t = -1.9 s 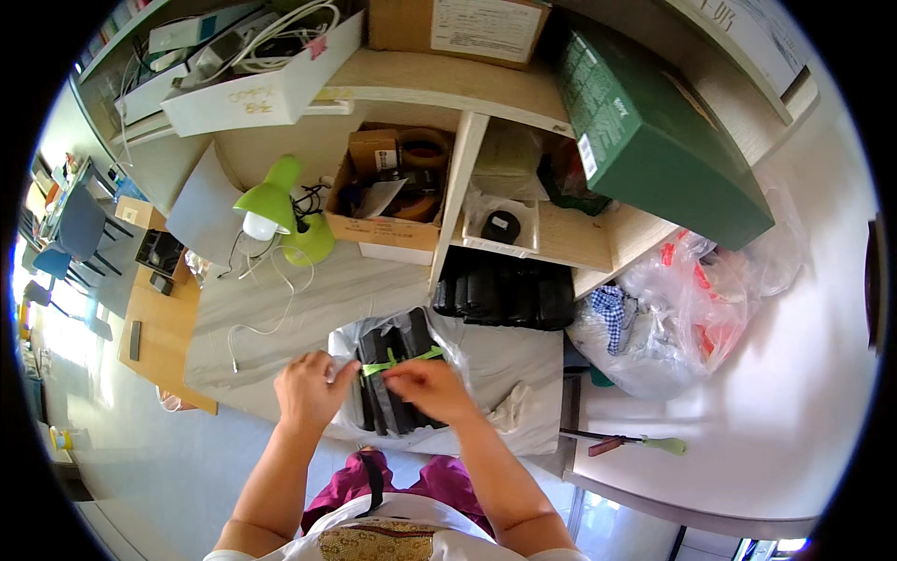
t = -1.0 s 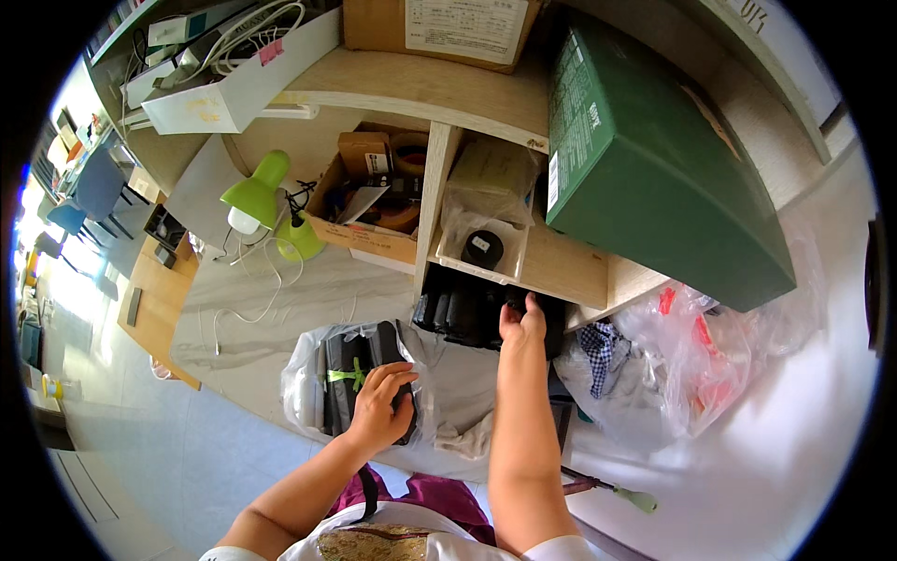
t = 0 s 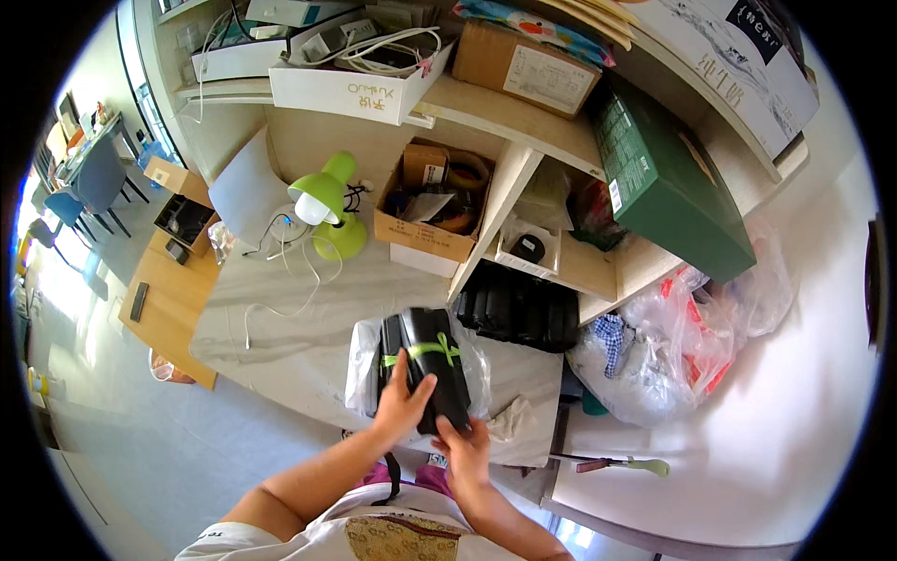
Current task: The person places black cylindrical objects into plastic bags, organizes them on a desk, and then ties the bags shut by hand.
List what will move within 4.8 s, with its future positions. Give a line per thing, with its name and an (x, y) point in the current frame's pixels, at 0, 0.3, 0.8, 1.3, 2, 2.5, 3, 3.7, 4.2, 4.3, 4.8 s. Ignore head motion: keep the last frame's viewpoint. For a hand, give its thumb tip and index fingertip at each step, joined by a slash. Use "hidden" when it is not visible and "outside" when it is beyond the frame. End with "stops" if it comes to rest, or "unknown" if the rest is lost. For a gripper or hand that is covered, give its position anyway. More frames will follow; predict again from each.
clear plastic bag of black rolls: (406, 373) (406, 373) (415, 366) (418, 375) (425, 353) (421, 356) (419, 357) (420, 355) (414, 358) stops
black roll bundle with wide green ribbon: (436, 366) (430, 354) (433, 359) (429, 364) (446, 354) (428, 351) (432, 352) (436, 343) (434, 356) stops
left hand: (430, 380)/(401, 356) (430, 389)/(410, 340) (444, 400)/(430, 351) (393, 353)/(363, 312) (473, 299)/(465, 325) (419, 357)/(411, 359) (387, 339)/(401, 336) (434, 371)/(421, 362) (407, 349)/(386, 335) (374, 336)/(350, 314) (371, 376)/(356, 342)
right hand: (442, 421)/(456, 414) (454, 404)/(487, 395) (469, 353)/(455, 367) (475, 360)/(462, 367) (455, 314)/(442, 315) (429, 363)/(424, 354) (471, 356)/(462, 353) (394, 408)/(416, 374) (454, 399)/(473, 390) (487, 394)/(509, 389) (408, 400)/(440, 351)

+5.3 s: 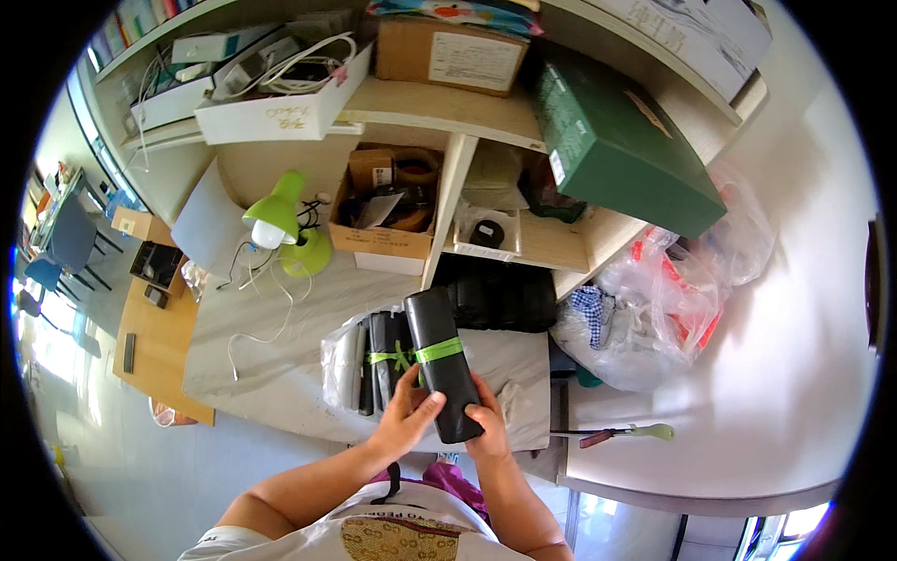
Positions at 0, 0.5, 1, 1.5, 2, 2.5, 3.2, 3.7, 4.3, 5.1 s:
clear plastic bag of black rolls: (376, 365) (376, 365) (376, 365) (389, 361) (381, 374) (387, 367) (383, 383) (395, 378) (395, 376) (400, 388)
black roll bundle with wide green ribbon: (443, 363) (507, 341) hidden hidden hidden hidden hidden hidden hidden hidden
left hand: (439, 397)/(419, 369) (510, 356)/(487, 328) (479, 369)/(479, 342) (402, 351)/(400, 342) (352, 364)/(369, 359) (387, 367)/(385, 365) (360, 361)/(355, 362) (371, 352)/(371, 342) (381, 352)/(386, 343) (366, 370)/(367, 346)
right hand: (468, 406)/(460, 369) (521, 357)/(513, 354) (492, 345)/(505, 331) (404, 371)/(404, 368) (377, 377)/(373, 366) (396, 371)/(388, 343) (401, 377)/(408, 372) (367, 367)/(382, 370) (370, 375)/(380, 387) (403, 397)/(408, 414)

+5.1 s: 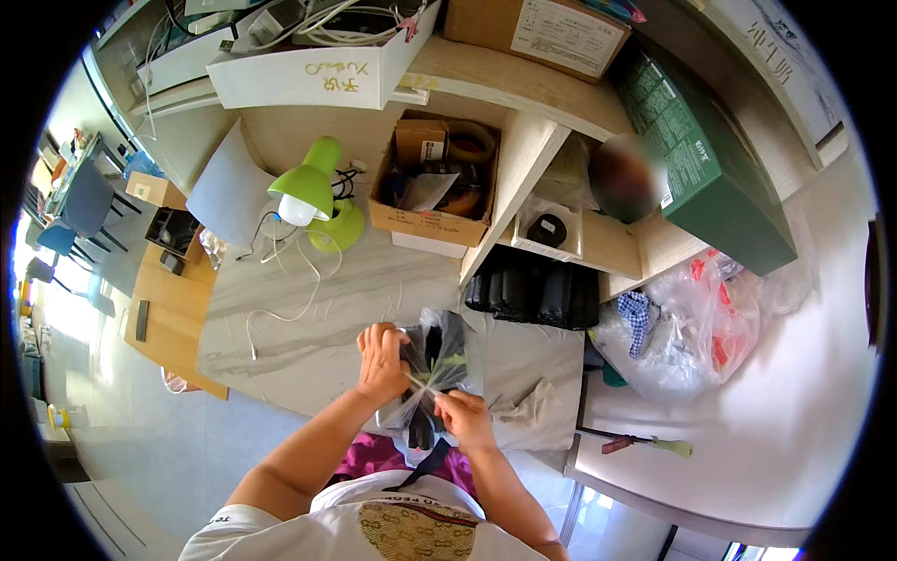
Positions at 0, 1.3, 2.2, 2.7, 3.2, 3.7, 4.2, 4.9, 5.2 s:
clear plastic bag of black rolls: (430, 379) (435, 376) (436, 377) (436, 380) (434, 376) (435, 379) (436, 379) (413, 338) (415, 337)
left hand: (398, 362)/(403, 338) (433, 372)/(430, 375) (416, 372)/(413, 370) (412, 378)/(415, 374) (416, 379)/(414, 376) (424, 389)/(428, 384) (418, 387)/(418, 379) (382, 339)/(370, 323) (393, 332)/(361, 305)
right hand: (439, 397)/(442, 414) (434, 375)/(433, 366) (436, 375)/(442, 367) (430, 391)/(438, 383) (442, 380)/(443, 378) (446, 391)/(445, 382) (451, 397)/(457, 390) (422, 364)/(458, 350) (445, 362)/(460, 353)

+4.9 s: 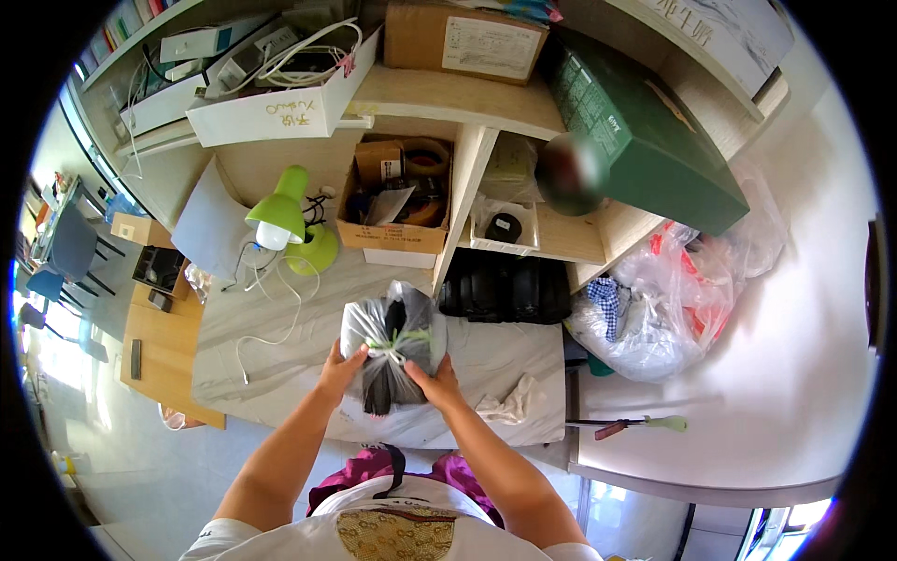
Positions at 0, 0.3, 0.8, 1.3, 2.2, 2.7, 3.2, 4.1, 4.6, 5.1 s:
clear plastic bag with red lettering: hidden hidden (675, 275) (660, 272) (601, 367) (455, 383) (488, 393) (498, 389) (467, 364) (489, 389)
left hand: (363, 351)/(352, 338) (372, 342)/(341, 319) (655, 338)/(681, 303) (629, 302)/(640, 276) (532, 327)/(536, 327) (356, 303)/(359, 306) (476, 406)/(463, 352) (439, 390)/(442, 390) (481, 411)/(470, 401) (369, 392)/(351, 392)
right hand: (405, 372)/(439, 356) (426, 367)/(441, 358) (686, 293)/(702, 278) (674, 285)/(681, 275) (625, 381)/(629, 369) (542, 409)/(544, 390) (499, 398)/(496, 385) (597, 291)/(587, 297) (478, 379)/(478, 370) (612, 360)/(603, 352)

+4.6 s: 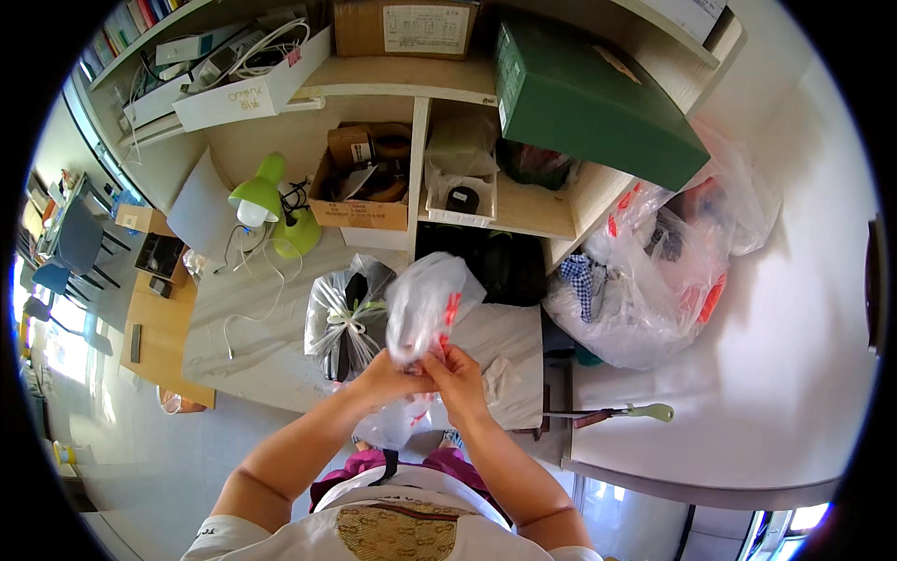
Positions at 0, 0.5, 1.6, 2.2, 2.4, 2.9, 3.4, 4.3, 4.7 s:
clear plastic bag with red lettering: (421, 334) (449, 364) (457, 373) (454, 367) (459, 374) (450, 355) (457, 357) (478, 360) (491, 380)
black roll bundle with thin green tie: hidden hidden hidden hidden hidden (524, 279) (540, 334) (482, 396) (476, 392)
left hand: (433, 382)/(423, 372) (332, 363)/(315, 362) (376, 339)/(362, 341) (415, 377)/(430, 352) (434, 388)/(445, 366) (480, 326)/(485, 300) (509, 312)/(517, 331) (400, 362)/(396, 338) (429, 409)/(416, 377)
right hand: (433, 350)/(435, 343) (586, 342)/(575, 334) (539, 392)/(539, 380) (486, 430)/(495, 417) (499, 356)/(493, 359) (513, 289)/(542, 281) (550, 361)/(554, 356) (521, 413)/(488, 406) (477, 384)/(481, 381)

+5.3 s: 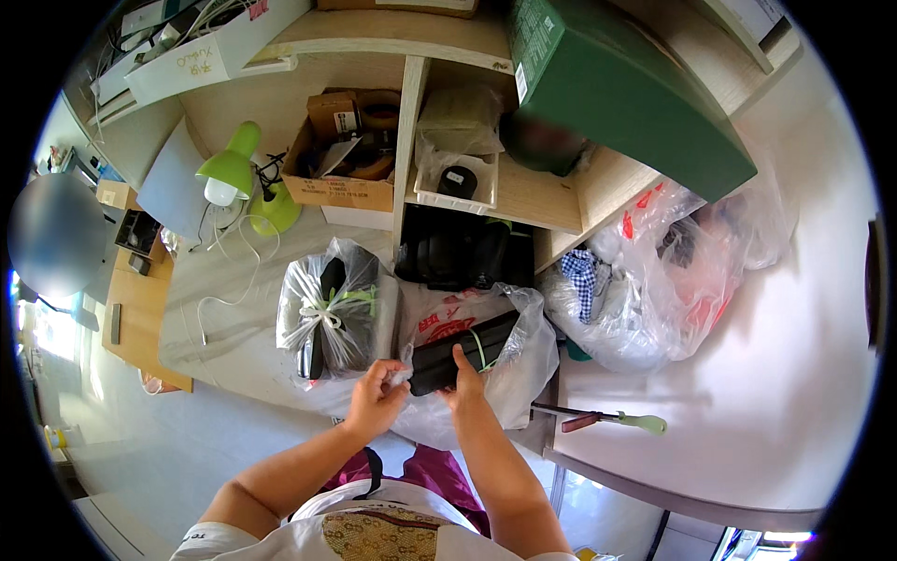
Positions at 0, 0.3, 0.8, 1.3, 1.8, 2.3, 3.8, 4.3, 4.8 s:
clear plastic bag with red lettering: (476, 358) (472, 358) (478, 355) (469, 357) (460, 347) (450, 343) (469, 377) (450, 370) (444, 367)
black roll bundle with thin green tie: (465, 352) (468, 350) (475, 345) (483, 338) (472, 336) (467, 339) (493, 373) (439, 374) (430, 365)
left hand: (402, 385)/(400, 369) (388, 367)/(389, 359) (356, 340)/(361, 332) (386, 379)/(380, 349) (374, 381)/(381, 344) (395, 405)/(377, 373) (374, 382)/(397, 370) (388, 373)/(394, 358) (367, 365)/(385, 347)
right hand: (452, 348)/(458, 352) (466, 348)/(469, 350) (614, 349)/(596, 341) (494, 369)/(497, 361) (471, 352)/(456, 315) (469, 371)/(472, 319) (489, 339)/(506, 326) (428, 347)/(426, 351) (439, 391)/(467, 363)

